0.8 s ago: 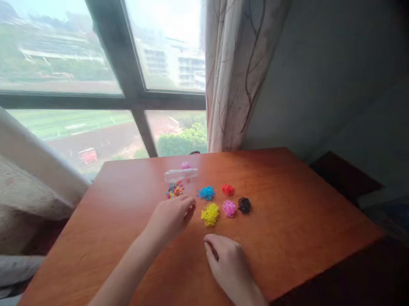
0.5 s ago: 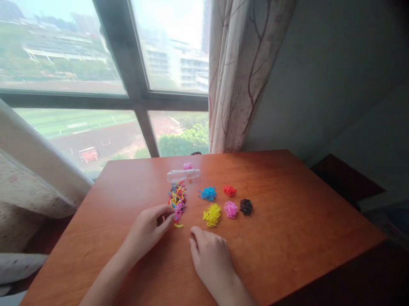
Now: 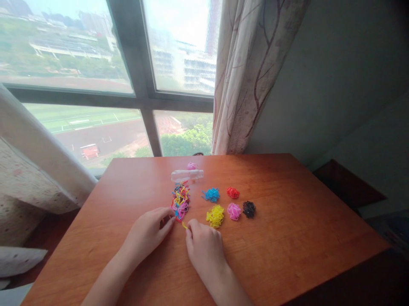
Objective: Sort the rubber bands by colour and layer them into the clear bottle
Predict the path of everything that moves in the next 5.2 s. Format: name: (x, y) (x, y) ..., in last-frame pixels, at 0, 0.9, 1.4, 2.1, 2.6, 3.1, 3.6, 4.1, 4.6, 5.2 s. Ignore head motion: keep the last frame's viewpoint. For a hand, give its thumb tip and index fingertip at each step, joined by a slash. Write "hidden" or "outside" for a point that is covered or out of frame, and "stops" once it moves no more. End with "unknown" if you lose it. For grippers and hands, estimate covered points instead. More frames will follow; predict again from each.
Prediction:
yellow rubber band: (185, 225) (211, 223) (212, 225) hidden hidden hidden hidden hidden hidden hidden
red rubber band: hidden hidden (179, 222) (181, 225) (188, 229) (235, 197) (237, 191) hidden hidden hidden
left hand: (173, 219)/(176, 222) (173, 220)/(178, 223) (172, 221)/(175, 223) (175, 224)/(179, 227) (178, 231)/(181, 236) (179, 227)/(181, 232) (179, 226)/(181, 232) (177, 222)/(180, 225) (174, 209)/(176, 199) (173, 216)/(177, 206)
right hand: (193, 231)/(190, 232) (217, 227)/(213, 231) (218, 228)/(213, 232) (199, 241)/(195, 246) (197, 233)/(191, 233) (238, 199)/(236, 200) (241, 189)/(240, 193) (236, 195)/(233, 198) (189, 207)/(192, 201) (191, 218)/(189, 212)

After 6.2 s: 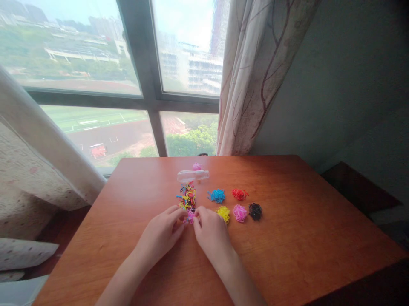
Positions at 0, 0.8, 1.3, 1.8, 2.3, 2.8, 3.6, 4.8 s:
pink rubber band: (191, 216) (191, 215) (195, 216) (245, 220) (243, 222) (242, 221) hidden hidden
pink rubber band: hidden (191, 235) (191, 235) (191, 235) (191, 235) (191, 235) (191, 235) (230, 224)
left hand: (183, 222)/(189, 222) (184, 217)/(186, 220) (186, 220)/(189, 222) (186, 221)/(188, 223) (185, 220)/(188, 222) (182, 222)/(187, 223) (177, 225)/(181, 228) (178, 224)/(179, 230)
right hand: (197, 218)/(195, 218) (196, 219)/(192, 217) (199, 220)/(196, 222) (249, 223)/(246, 226) (250, 224)/(246, 226) (247, 222)/(245, 225) (204, 243)/(200, 246) (233, 226)/(231, 230)

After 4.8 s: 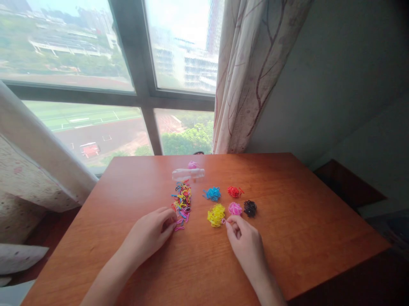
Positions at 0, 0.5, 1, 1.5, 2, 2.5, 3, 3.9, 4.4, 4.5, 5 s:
pink rubber band: (224, 222) (238, 220) (238, 220) (238, 220) (238, 220) (238, 220) (238, 220) hidden hidden hidden hidden
blue rubber band: hidden hidden hidden hidden hidden hidden (181, 203) (211, 195) hidden hidden hidden
left hand: (173, 223)/(174, 229) (174, 224)/(173, 229) (172, 223)/(176, 225) (178, 215)/(180, 218) (178, 217)/(180, 221) (178, 217)/(181, 219) (182, 213)/(183, 215) (208, 200)/(207, 201) (184, 205)/(184, 207) (179, 211)/(179, 214) (176, 218)/(176, 222)
right hand: (228, 224)/(226, 228) (241, 221)/(239, 223) (208, 229)/(204, 231) (199, 236)/(195, 240) (199, 236)/(196, 241) (199, 236)/(196, 241) (199, 236)/(196, 240) (199, 237)/(194, 240) (199, 237)/(194, 241) (197, 237)/(193, 240) (189, 226)/(187, 227)

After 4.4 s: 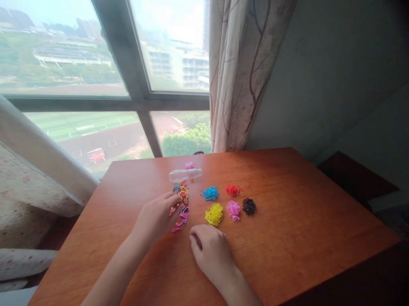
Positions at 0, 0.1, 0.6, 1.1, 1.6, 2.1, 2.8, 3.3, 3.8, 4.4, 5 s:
blue rubber band: (183, 220) (183, 220) (182, 221) (184, 223) (191, 221) (211, 194) hidden hidden hidden hidden hidden
pink rubber band: (176, 229) (176, 229) (176, 229) (176, 229) (176, 229) (176, 229) (176, 229) (176, 229) (178, 231) (188, 230) (236, 218)
left hand: (181, 206)/(181, 208) (176, 212)/(177, 215) (173, 219)/(174, 223) (172, 220)/(173, 225) (171, 221)/(175, 224) (171, 222)/(173, 226) (170, 221)/(173, 224) (172, 224)/(175, 226) (169, 230)/(174, 234) (178, 230)/(183, 233) (173, 223)/(176, 227)
right hand: (197, 237)/(192, 242) (195, 237)/(191, 240) (187, 226)/(185, 227) (190, 226)/(186, 227) (199, 223)/(195, 225) (216, 195)/(215, 198) (203, 219)/(199, 223) (197, 239)/(192, 245) (197, 239)/(193, 246) (197, 234)/(194, 239) (241, 219)/(239, 218)

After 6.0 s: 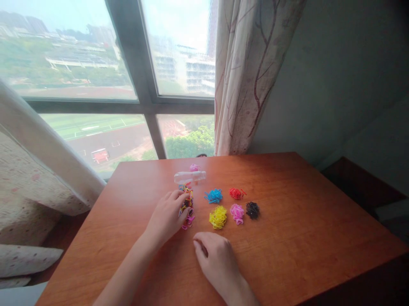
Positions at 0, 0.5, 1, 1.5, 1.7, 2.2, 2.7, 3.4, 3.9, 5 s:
black rubber band: hidden hidden hidden hidden hidden (190, 220) (185, 222) (207, 219) (261, 214) hidden
left hand: (187, 207)/(191, 199) (180, 223)/(185, 220) (172, 220)/(176, 219) (175, 224)/(181, 219) (175, 222)/(180, 219) (175, 220)/(179, 217) (176, 225)/(184, 222) (177, 224)/(183, 222) (179, 224)/(182, 222) (174, 235)/(175, 240)
right hand: (200, 243)/(194, 247) (200, 236)/(194, 241) (199, 222)/(194, 221) (195, 221)/(191, 220) (194, 221)/(191, 221) (193, 222)/(189, 223) (191, 224)/(185, 226) (214, 220)/(209, 223) (261, 213)/(261, 215) (214, 236)/(208, 238)

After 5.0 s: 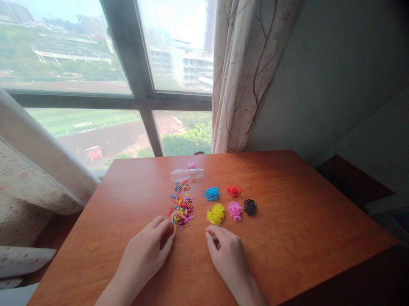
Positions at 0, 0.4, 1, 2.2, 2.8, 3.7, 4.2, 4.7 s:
red rubber band: hidden hidden hidden hidden (187, 220) (188, 222) (232, 193) (240, 189)
left hand: (171, 233)/(172, 238) (172, 232)/(174, 235) (170, 226)/(172, 228) (189, 213)/(190, 215) (173, 228)/(175, 231) stops
right hand: (211, 234)/(205, 236) (211, 236)/(204, 239) (210, 236)/(205, 241) (210, 238)/(205, 243) (192, 229)/(188, 227) (190, 226)/(187, 225) (235, 194)/(234, 195) (243, 188)/(243, 190)

